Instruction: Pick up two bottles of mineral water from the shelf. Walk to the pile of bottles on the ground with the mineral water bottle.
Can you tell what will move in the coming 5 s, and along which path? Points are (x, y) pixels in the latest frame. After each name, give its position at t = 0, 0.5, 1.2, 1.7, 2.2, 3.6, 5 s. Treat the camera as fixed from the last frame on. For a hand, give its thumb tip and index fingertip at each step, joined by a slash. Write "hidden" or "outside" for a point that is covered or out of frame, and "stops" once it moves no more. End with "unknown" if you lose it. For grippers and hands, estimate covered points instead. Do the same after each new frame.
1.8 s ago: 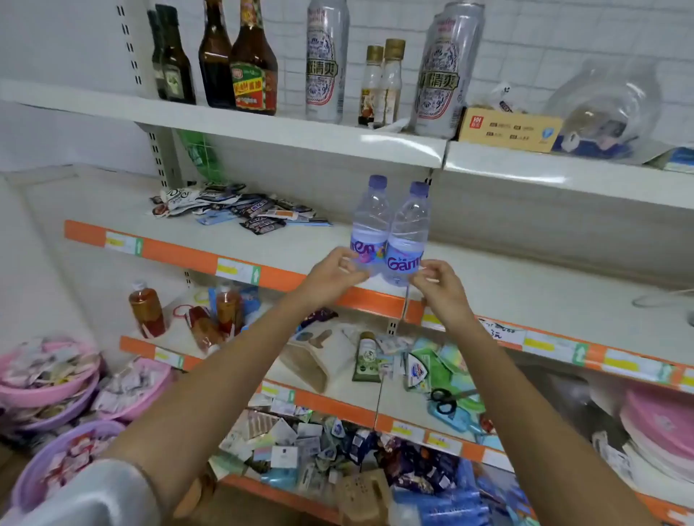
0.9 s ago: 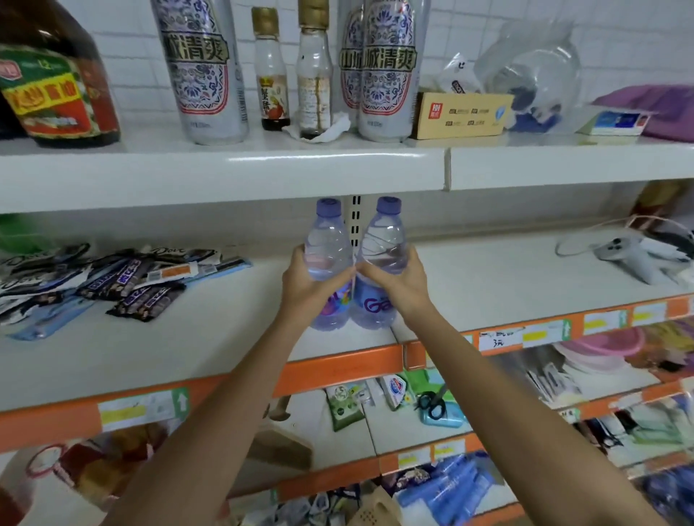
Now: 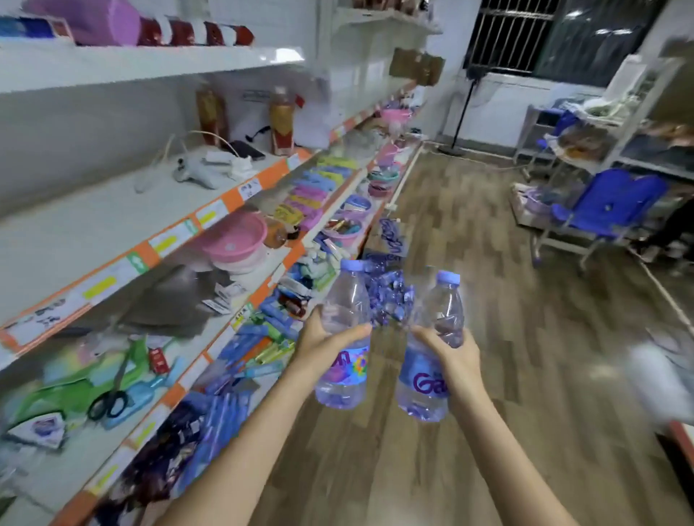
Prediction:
clear water bottle with blue cap: (345, 336) (472, 308) (537, 243) (571, 225) (549, 193) (489, 189) (424, 305)
clear water bottle with blue cap: (433, 347) (556, 353) (589, 272) (623, 231) (596, 203) (509, 168) (427, 292)
left hand: (369, 331)/(352, 321) (489, 311)/(472, 296) (555, 246)/(535, 240) (582, 228)/(568, 220) (561, 195)/(544, 190) (488, 190)/(479, 193) (418, 305)/(418, 322)
right hand: (413, 333)/(426, 328) (531, 336)/(550, 339) (571, 267)/(589, 273) (605, 227)/(611, 235) (579, 204)/(590, 207) (500, 176)/(497, 178) (431, 301)/(417, 304)

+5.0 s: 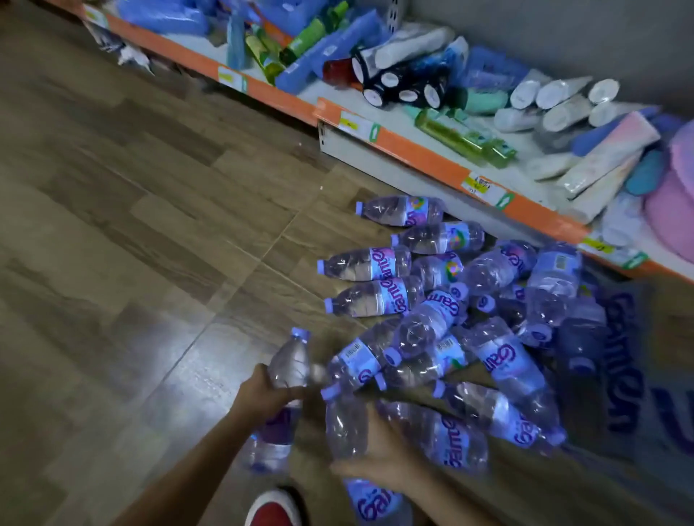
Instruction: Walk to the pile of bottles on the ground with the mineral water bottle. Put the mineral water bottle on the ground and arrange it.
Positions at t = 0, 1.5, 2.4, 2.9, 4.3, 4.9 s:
clear water bottle with blue cap: (280, 401) (354, 373) stops
clear water bottle with blue cap: (360, 461) (391, 418) hidden hidden hidden hidden
clear water bottle with blue cap: (553, 287) (553, 287) (548, 292) (537, 303) (517, 295) (587, 302)
clear water bottle with blue cap: (493, 271) (493, 271) (493, 271) (493, 271) (483, 275) (547, 283)
left hand: (317, 391)/(280, 382) (517, 284)/(494, 269) (533, 303)/(530, 280) (507, 297)/(502, 295) (465, 296)/(473, 256) (562, 269)/(566, 248)
right hand: (328, 471)/(344, 404) (565, 314)/(566, 302) (551, 328)/(591, 279) (547, 358)/(558, 319) (506, 307)/(506, 280) (605, 289)/(613, 276)

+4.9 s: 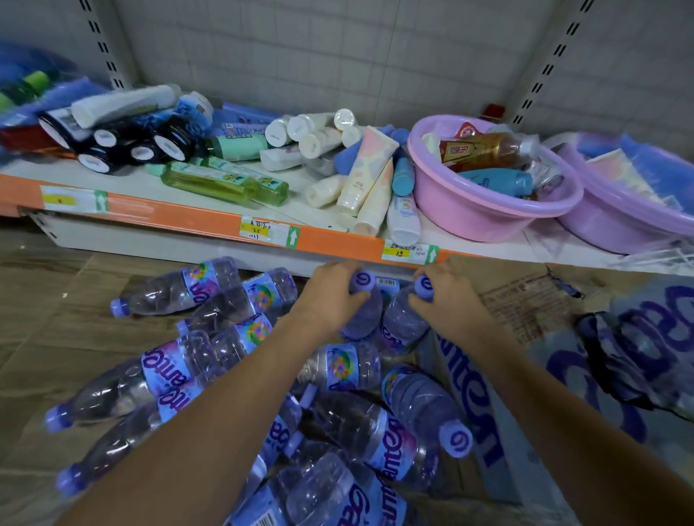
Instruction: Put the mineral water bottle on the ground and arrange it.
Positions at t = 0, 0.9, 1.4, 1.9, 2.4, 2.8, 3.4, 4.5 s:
clear water bottle with blue cap: (385, 286) (385, 286) (385, 286) (385, 286) (354, 280) (350, 272) (293, 307) (309, 291)
clear water bottle with blue cap: (244, 338) (250, 335) (222, 346) (215, 352) stops
left hand: (366, 288)/(362, 264) (324, 319)/(321, 289) (284, 324)/(285, 293) (311, 310)/(301, 292) (336, 302)/(328, 281) (325, 265)/(327, 266) (321, 272)/(322, 251) (334, 261)/(327, 248)
right hand: (414, 293)/(416, 276) (404, 288)/(417, 289) (406, 288)/(416, 285) (405, 292)/(416, 285) (406, 298)/(415, 286) (405, 293)/(413, 283) (392, 299)/(399, 257) (377, 274)/(366, 252)

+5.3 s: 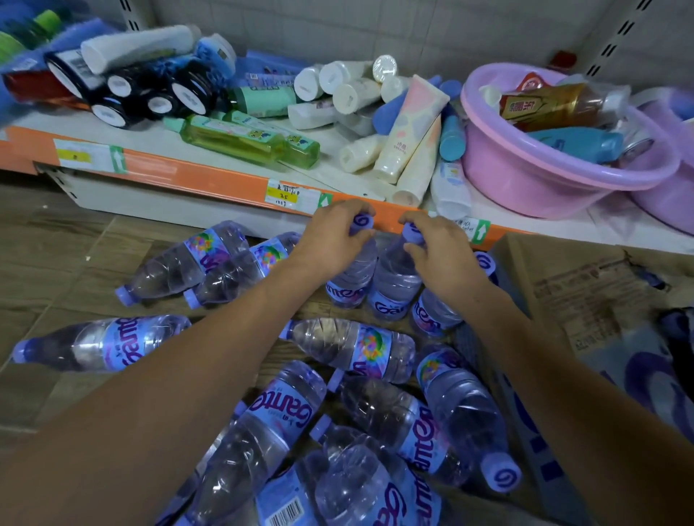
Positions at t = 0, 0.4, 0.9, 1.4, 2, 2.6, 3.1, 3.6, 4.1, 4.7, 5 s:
clear water bottle with blue cap: (442, 304) (442, 304) (449, 300) (447, 287) (460, 283) stops
clear water bottle with blue cap: (352, 347) (352, 347) (352, 347) (352, 347) (356, 345) (385, 333) (415, 340) (406, 342) (394, 343) stops
clear water bottle with blue cap: (463, 412) (463, 412) (463, 412) (463, 412) (460, 399) (456, 365) (464, 373) (463, 352) (458, 374) (451, 383) (451, 383)
clear water bottle with blue cap: (258, 439) (258, 439) (258, 439) (258, 439) (258, 439) (258, 439) (258, 439) (258, 439) (258, 439) (258, 439) (277, 423)
left hand: (372, 226)/(371, 207) (370, 230)/(371, 212) (361, 241)/(354, 208) (341, 271)/(326, 245) (289, 348)/(299, 316) (393, 294)/(377, 283) (447, 307)/(425, 278) (429, 301)/(420, 283) (414, 296)/(402, 262) (234, 502)/(237, 429) (228, 480)/(232, 403)
right hand: (409, 241)/(401, 216) (412, 247)/(408, 223) (463, 279)/(488, 270) (474, 264)/(469, 243) (473, 439)/(451, 381) (469, 310)/(494, 311) (474, 335)/(486, 319) (472, 316)/(477, 296) (467, 318)/(467, 293) (331, 396)/(328, 365) (339, 404)/(334, 367)

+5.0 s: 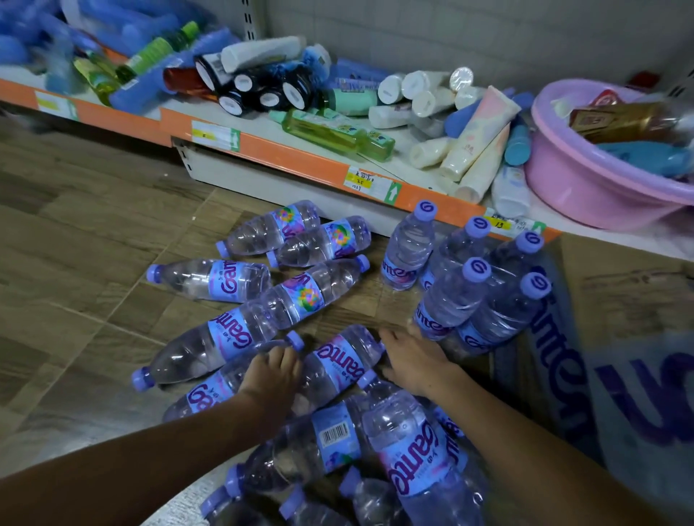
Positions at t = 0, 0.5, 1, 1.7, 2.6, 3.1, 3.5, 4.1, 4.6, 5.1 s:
clear water bottle with blue cap: (445, 412) (448, 402) (433, 364) (435, 365) (402, 294) stops
clear water bottle with blue cap: (331, 369) (319, 366) (363, 317) (370, 298) (360, 271) (369, 270) (371, 263) stops
clear water bottle with blue cap: (314, 290) (314, 290) (314, 290) (314, 290) (314, 290) (314, 290) (314, 290) (315, 286) (309, 291) (355, 190)
left hand: (291, 401)/(300, 342) (255, 455)/(267, 376) (350, 283)/(366, 265) (389, 268)/(388, 248) (366, 240)/(380, 232) (377, 246)/(390, 215) (296, 324)/(286, 270) (345, 278)/(332, 253) (332, 273)/(321, 242) (375, 198)/(362, 156)
right hand: (386, 362)/(384, 332) (388, 353)/(393, 330) (438, 341)/(452, 333) (440, 351)/(446, 333) (404, 263)/(410, 243) (401, 275)/(409, 255) (401, 276)/(407, 257) stops

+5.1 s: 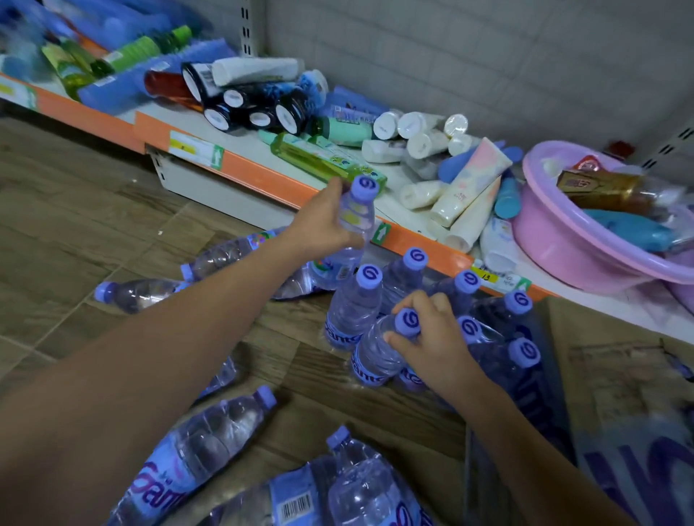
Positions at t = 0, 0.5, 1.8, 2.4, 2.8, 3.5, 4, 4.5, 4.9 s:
clear water bottle with blue cap: (383, 349) (384, 348) (382, 348) (378, 331) (380, 329) (384, 326) stops
clear water bottle with blue cap: (354, 307) (354, 307) (348, 314) (337, 311) (338, 308) (345, 304) stops
clear water bottle with blue cap: (345, 233) (361, 233) (366, 250) stops
clear water bottle with blue cap: (298, 280) (298, 280) (298, 280) hidden hidden (296, 279) (301, 285) (285, 308) (371, 457)
clear water bottle with blue cap: (371, 469) (371, 469) (371, 469) (371, 469) (371, 469) (403, 505) (403, 501) (465, 486) (488, 434)
left hand: (364, 241)/(354, 194) (381, 249)/(365, 207) (362, 299)/(377, 270) (349, 288)/(357, 262) (354, 292)/(358, 258) (264, 319)/(253, 285) (280, 327)/(259, 305) (278, 275)/(262, 253) (361, 366)/(358, 332)
right hand: (385, 334)/(394, 315) (384, 332)/(393, 314) (384, 330)/(395, 315) (384, 308)/(389, 291) (383, 313)/(391, 287) (331, 440)/(340, 439) (336, 451)/(363, 454) (472, 453)/(508, 460) (510, 420)/(535, 403)

